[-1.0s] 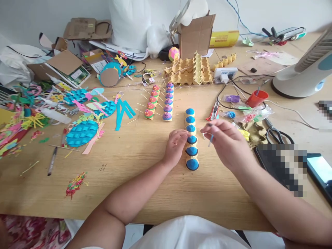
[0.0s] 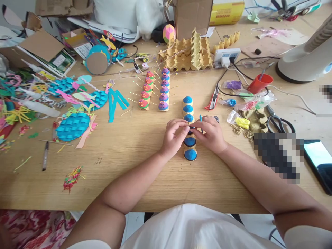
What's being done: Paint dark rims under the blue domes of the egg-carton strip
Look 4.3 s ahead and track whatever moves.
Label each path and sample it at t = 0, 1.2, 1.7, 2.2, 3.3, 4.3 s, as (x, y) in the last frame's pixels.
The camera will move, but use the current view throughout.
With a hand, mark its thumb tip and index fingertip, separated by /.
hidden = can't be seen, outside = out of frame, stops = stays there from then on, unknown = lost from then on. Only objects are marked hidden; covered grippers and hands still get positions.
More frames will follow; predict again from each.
thin strip of black clay: (191, 127) (189, 128) (191, 128) (188, 127) (191, 127) (183, 121)
left hand: (188, 126)/(188, 128) (189, 128)/(188, 123) (189, 128)/(189, 127) (186, 126)/(188, 129) (191, 129)/(191, 127) (181, 122)/(182, 124)
right hand: (189, 128)/(188, 127) (191, 127)/(191, 128) (193, 128)/(191, 130) (190, 128)/(189, 128) (194, 127)/(197, 135) (206, 110)/(203, 111)

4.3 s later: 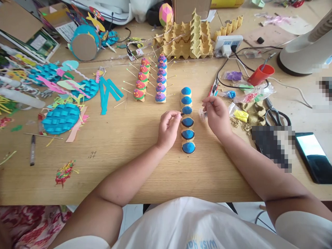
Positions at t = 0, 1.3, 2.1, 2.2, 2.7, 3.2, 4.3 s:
small blue stick tool: hidden (199, 109) (200, 117) (201, 116) (205, 114) (204, 118) (206, 124)
thin strip of black clay: (182, 113) (180, 113) (187, 115) (188, 117) (192, 118) (190, 119) (188, 117)
left hand: (179, 114)/(180, 116) (179, 112)/(179, 117) (187, 118)/(184, 117) (188, 119)/(186, 118) (186, 118)/(187, 117) (189, 120)/(188, 120) (185, 118)/(185, 120)
right hand: (206, 101)/(203, 103) (198, 111)/(201, 114) (187, 123)/(189, 116) (187, 123)/(188, 115) (194, 113)/(200, 123) (188, 124)/(188, 119) (187, 125)/(183, 115)

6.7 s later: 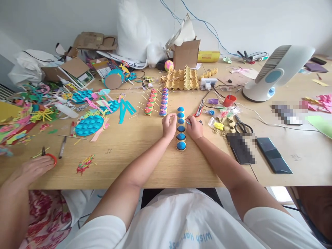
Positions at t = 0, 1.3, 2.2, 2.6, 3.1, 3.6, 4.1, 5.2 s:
small blue stick tool: (188, 122) (190, 118) (188, 118) (189, 119) (194, 117) (196, 112) (197, 112) (190, 117)
left hand: (176, 113)/(176, 115) (184, 118)/(184, 118) (181, 117)/(180, 118) (179, 116)/(179, 121) (176, 114)/(180, 118) (179, 115)/(182, 120) (179, 116)/(181, 120) (179, 116)/(178, 118)
right hand: (186, 120)/(186, 120) (183, 114)/(186, 124) (181, 114)/(183, 120) (178, 120)/(177, 118) (183, 114)/(183, 118) (188, 109)/(188, 117) (189, 109)/(189, 118) (179, 118)/(178, 115)

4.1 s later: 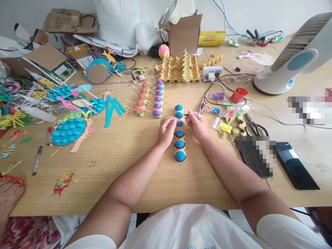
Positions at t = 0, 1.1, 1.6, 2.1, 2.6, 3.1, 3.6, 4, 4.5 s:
small blue stick tool: (199, 113) (190, 119) stops
thin strip of black clay: (184, 116) (178, 119) (179, 119) (178, 119) (177, 118) (181, 119) (178, 119) (181, 118) (177, 118)
right hand: (188, 109)/(188, 120) (176, 122)/(175, 117) (180, 117)/(181, 122) (177, 122)/(176, 117) (180, 117)/(177, 121) (183, 115)/(180, 127) (176, 122)/(174, 120) (179, 118)/(181, 122) (177, 121)/(175, 117)

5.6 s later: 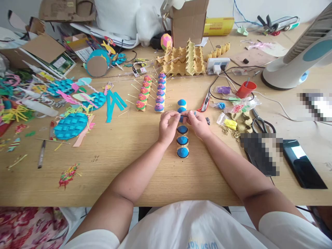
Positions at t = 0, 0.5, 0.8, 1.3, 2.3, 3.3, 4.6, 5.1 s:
right hand: (187, 111)/(181, 119) (180, 117)/(178, 115) (183, 113)/(184, 122) (188, 111)/(183, 120) (183, 113)/(184, 124) (184, 111)/(186, 119) (181, 114)/(182, 116) (187, 110)/(184, 120)

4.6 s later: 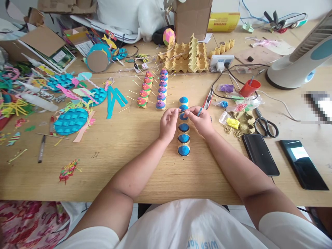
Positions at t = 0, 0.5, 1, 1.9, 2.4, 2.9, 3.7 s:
left hand: (177, 108)/(180, 112) (181, 111)/(181, 112) (179, 109)/(180, 112) (176, 108)/(180, 114) (188, 114)/(183, 108) (182, 110)/(181, 110) (178, 108)/(179, 112)
right hand: (183, 112)/(184, 114) (189, 107)/(186, 118) (183, 111)/(184, 112) (191, 104)/(188, 117) (192, 104)/(189, 117) (190, 106)/(186, 113) (185, 112)/(186, 111)

